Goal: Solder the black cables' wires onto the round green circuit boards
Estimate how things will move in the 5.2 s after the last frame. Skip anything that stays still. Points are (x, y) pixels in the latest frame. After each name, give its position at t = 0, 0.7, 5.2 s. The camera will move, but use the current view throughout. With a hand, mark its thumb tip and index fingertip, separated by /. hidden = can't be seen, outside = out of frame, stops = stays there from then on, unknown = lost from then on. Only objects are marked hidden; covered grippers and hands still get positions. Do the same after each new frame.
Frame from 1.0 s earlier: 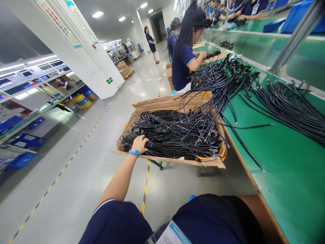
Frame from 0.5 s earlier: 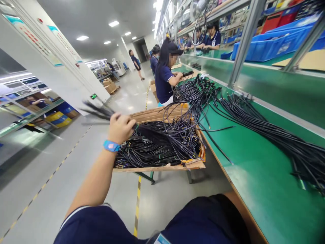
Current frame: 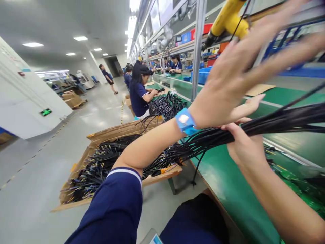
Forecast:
large bundle of long black cables: (223, 136) (233, 164) hidden
left hand: (251, 97)/(231, 126) (271, 148)/(263, 138) unknown
right hand: (227, 119)/(231, 121) (264, 131)/(262, 128) unknown

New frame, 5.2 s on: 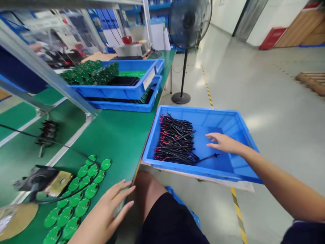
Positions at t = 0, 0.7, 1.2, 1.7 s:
right hand: (208, 145)/(206, 138) (186, 146)/(184, 148) (172, 166)/(163, 147) (177, 159)/(169, 143)

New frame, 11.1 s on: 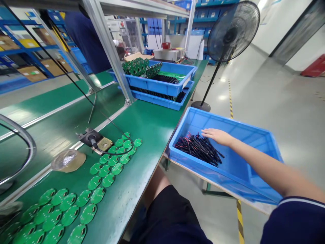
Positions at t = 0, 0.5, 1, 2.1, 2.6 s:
strip of round green circuit boards: (89, 213) (89, 213) (89, 213) (132, 194) outside
strip of round green circuit boards: (124, 159) (124, 159) (124, 159) (136, 173) outside
right hand: (209, 133)/(208, 130) (186, 138)/(188, 136) (143, 165)/(140, 157) (127, 211)/(119, 198) (120, 242)/(106, 228)

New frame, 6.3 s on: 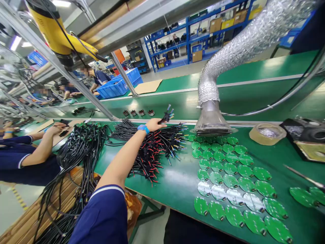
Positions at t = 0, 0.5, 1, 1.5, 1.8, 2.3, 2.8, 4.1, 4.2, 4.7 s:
small bunch of long black cables: (152, 126) (144, 118) (161, 134) (183, 155) stops
single long black cable: hidden hidden hidden hidden hidden (201, 163) (172, 179) stops
left hand: (166, 124)/(164, 124) (154, 106)/(155, 109) (187, 130)/(192, 125) (216, 175)/(216, 173) (232, 169)/(227, 163) (240, 171)/(241, 168) (199, 206)/(199, 208) (200, 209)/(200, 209) stops

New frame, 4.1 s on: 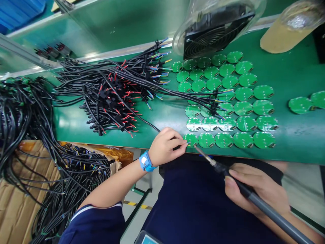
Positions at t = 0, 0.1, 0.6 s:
soldering iron: (249, 194) (247, 192) (234, 192)
right hand: (223, 174)/(222, 178) (222, 172)/(224, 176) (209, 171)/(213, 170)

